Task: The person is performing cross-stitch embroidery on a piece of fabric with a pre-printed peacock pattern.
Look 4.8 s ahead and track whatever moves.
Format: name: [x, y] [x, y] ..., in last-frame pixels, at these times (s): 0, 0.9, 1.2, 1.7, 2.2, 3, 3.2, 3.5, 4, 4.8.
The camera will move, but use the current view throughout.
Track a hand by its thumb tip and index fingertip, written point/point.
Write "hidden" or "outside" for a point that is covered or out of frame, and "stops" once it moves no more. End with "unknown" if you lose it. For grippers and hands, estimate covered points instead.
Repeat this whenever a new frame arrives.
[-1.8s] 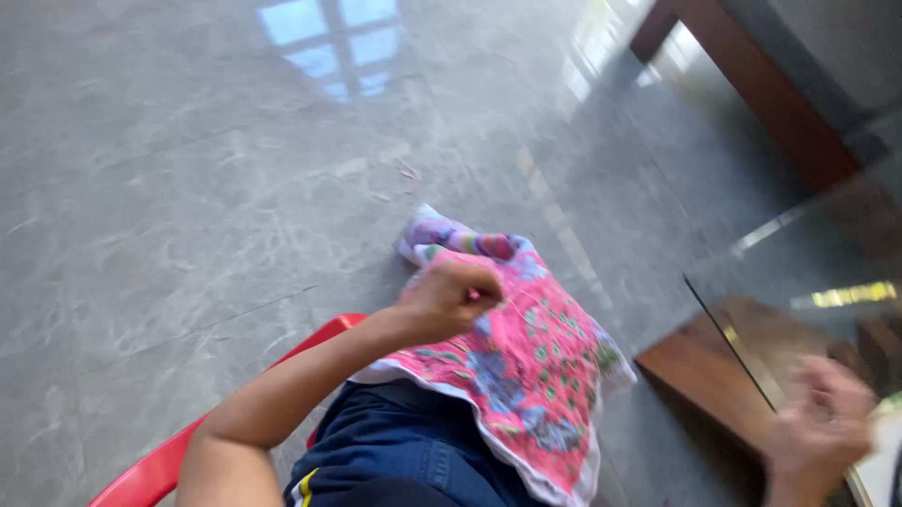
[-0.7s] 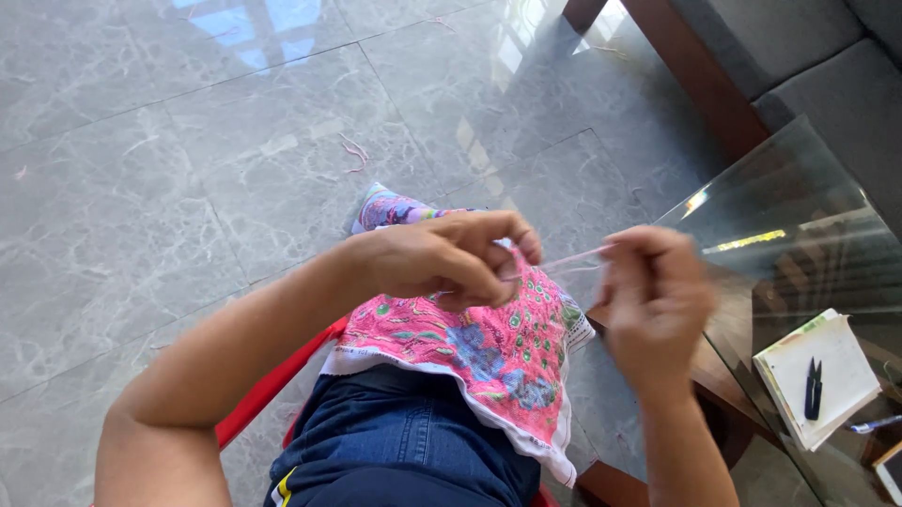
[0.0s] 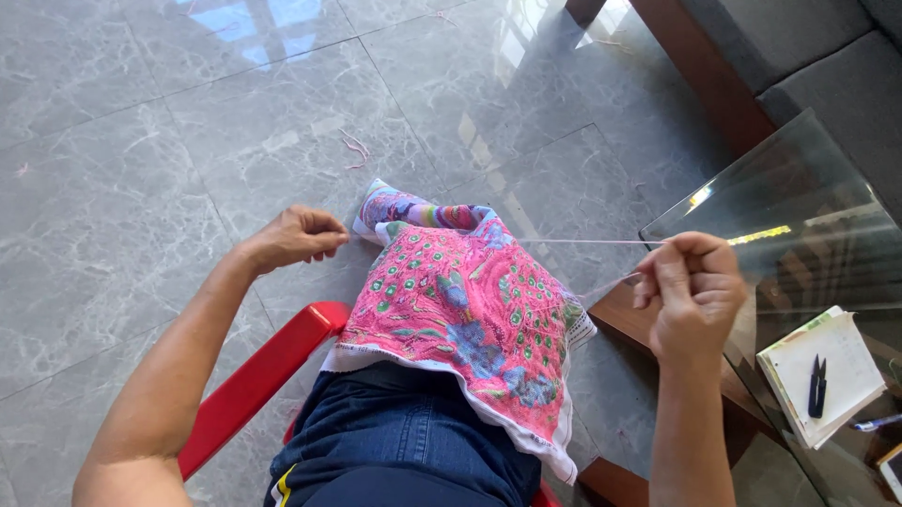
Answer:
pink embroidery thread: [543, 241] [690, 346] [676, 342] [666, 338] [621, 297] [451, 325] [454, 316] [406, 308] [342, 270] [206, 247]
left hand: [344, 239]/[344, 249] [487, 297]/[484, 307] [542, 320]/[564, 267] [502, 290]/[501, 300] [325, 224]/[339, 228] [278, 280]/[279, 285] [289, 293]/[286, 301] [292, 299]/[290, 300] [208, 224]/[208, 225] [161, 252]/[165, 254]
right hand: [662, 249]/[666, 251] outside/[867, 388] [831, 317]/[838, 318] outside [682, 295]/[683, 304] [593, 301]/[595, 305] [589, 294]/[588, 301] [503, 305]/[502, 301] [460, 305]/[464, 308] [544, 367]/[543, 370]

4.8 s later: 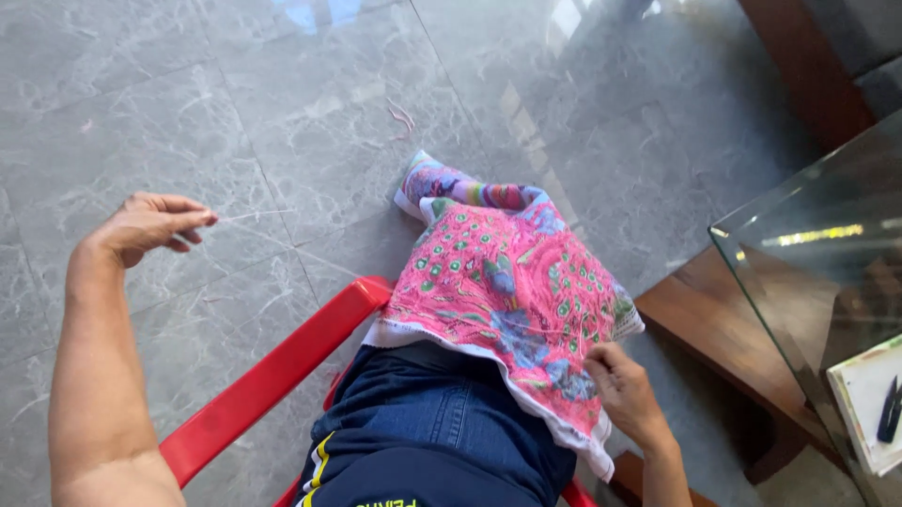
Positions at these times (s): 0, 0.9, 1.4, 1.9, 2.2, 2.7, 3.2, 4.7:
pink embroidery thread: [254, 214] [467, 337] hidden hidden hidden [518, 328] [531, 345] [602, 336]
small embroidery needle: hidden hidden hidden hidden hidden [518, 332] [541, 343] [609, 344]
left hand: [211, 217]/[215, 219] [454, 340]/[463, 338] [501, 428]/[490, 427] [499, 394]/[493, 392] [496, 341]/[499, 335] [514, 328]/[518, 322] [533, 350]/[540, 328] [599, 326]/[602, 309]
right hand: [588, 364]/[586, 368] [490, 336]/[493, 334] [504, 336]/[501, 328] [495, 337]/[492, 334] [507, 338]/[502, 334] [520, 340]/[515, 336] [553, 343]/[549, 348] [615, 354]/[609, 347]

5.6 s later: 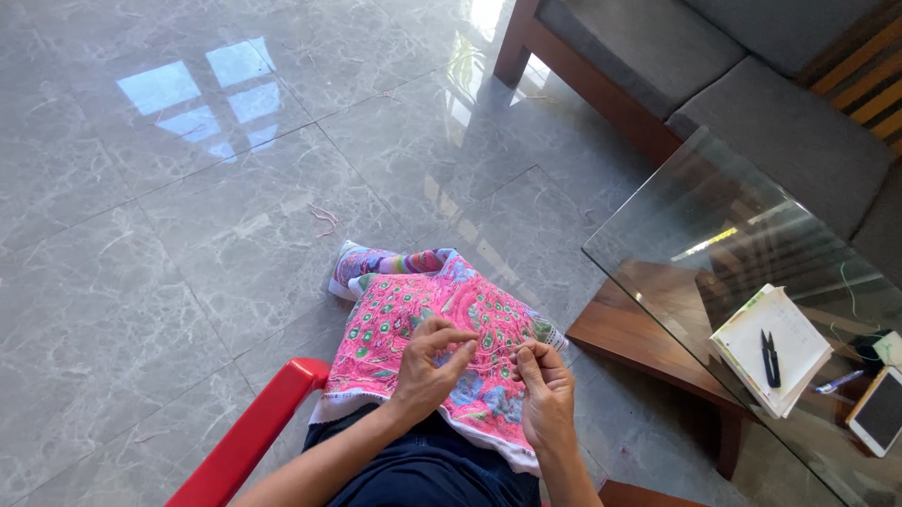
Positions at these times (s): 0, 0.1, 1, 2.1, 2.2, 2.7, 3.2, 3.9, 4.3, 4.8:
pink embroidery thread: [493, 345] [496, 350] [511, 355] [499, 336] [503, 333] [488, 341] [566, 373] [558, 349] [600, 336] [457, 296]
small embroidery needle: [517, 348] [516, 349] [520, 350] hidden hidden hidden [637, 378] [573, 343] [592, 337] [613, 330]
left hand: [475, 344]/[479, 338] [489, 351]/[490, 348] [505, 359]/[496, 359] [470, 312]/[465, 316] [462, 308]/[459, 311] [386, 262]/[392, 229] [212, 215]/[212, 196] [409, 305]/[434, 253] [489, 323]/[496, 335] [284, 262]/[286, 265]
right hand: [523, 353]/[517, 352] [523, 353]/[517, 352] [528, 348]/[521, 351] [554, 349]/[547, 349] [564, 349]/[557, 350] [562, 377]/[556, 377] [633, 381]/[625, 383] [585, 334]/[579, 337] [678, 336]/[676, 336] [629, 316]/[626, 318]

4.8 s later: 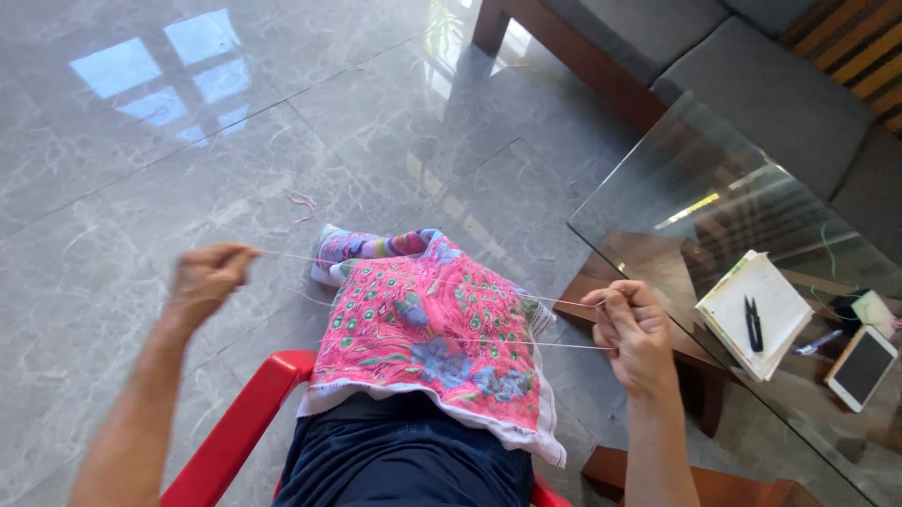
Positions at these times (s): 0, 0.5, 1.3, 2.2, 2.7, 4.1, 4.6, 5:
pink embroidery thread: [437, 279] [390, 285] [553, 322] [549, 315] [563, 331] [513, 329] [556, 358] [545, 378]
small embroidery needle: [596, 306] [628, 300] hidden hidden hidden hidden hidden hidden
left hand: [253, 252]/[257, 255] [138, 271]/[142, 277] [106, 366]/[84, 329] [416, 300]/[419, 300] [247, 302]/[245, 303] [493, 335]/[487, 344] [316, 328]/[320, 333] [323, 310]/[327, 311]
right hand: [613, 291]/[610, 293] [643, 292]/[639, 297] [630, 303]/[634, 306] [647, 339]/[646, 326] unknown

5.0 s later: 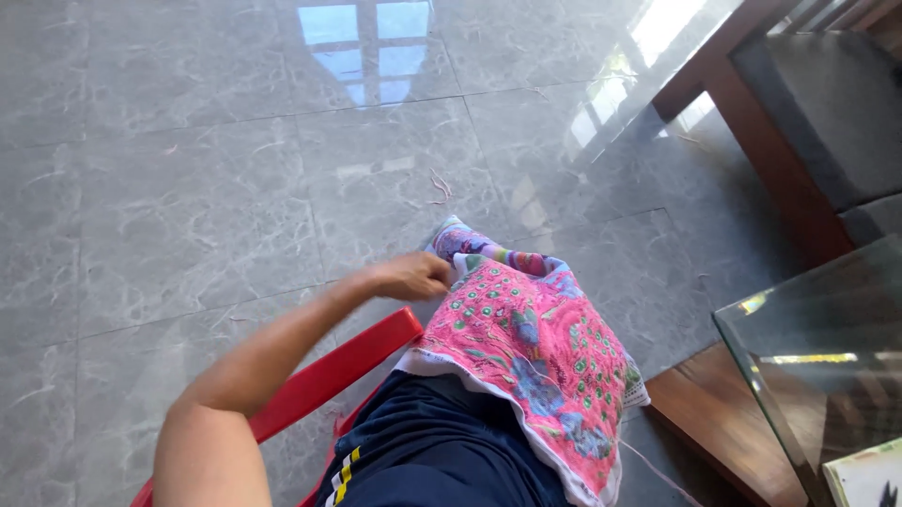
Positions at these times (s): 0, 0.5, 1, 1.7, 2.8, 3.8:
pink embroidery thread: [634, 453] [546, 369] [588, 369] [609, 379] [557, 394] [613, 421]
left hand: [447, 288]/[448, 291] [540, 362]/[542, 369] [547, 382]/[548, 383] [556, 402]/[561, 405] [540, 353]/[542, 360] [566, 418]/[546, 405]

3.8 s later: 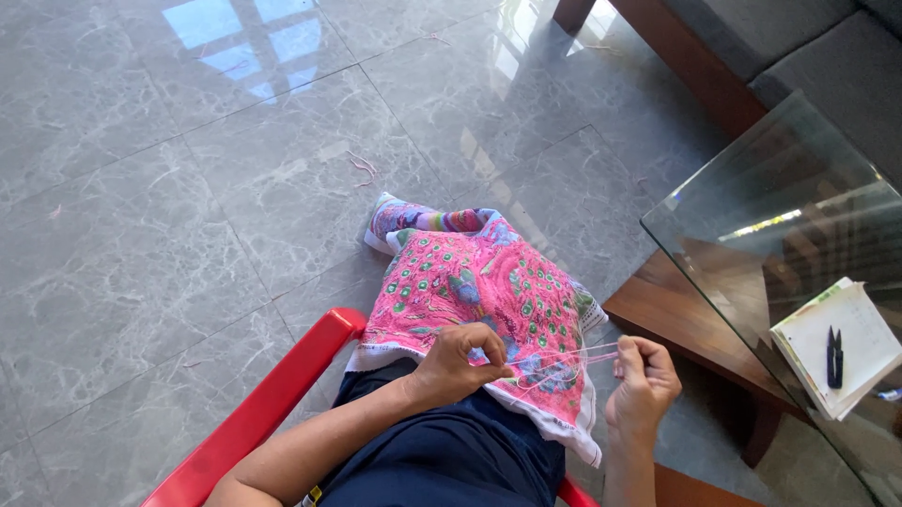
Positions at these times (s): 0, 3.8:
pink peacock-pattern embroidery fabric: [479, 307] [496, 275]
left hand: [516, 372]/[493, 367] [487, 348]/[497, 320]
right hand: [621, 341]/[622, 342] [586, 443]/[582, 426]

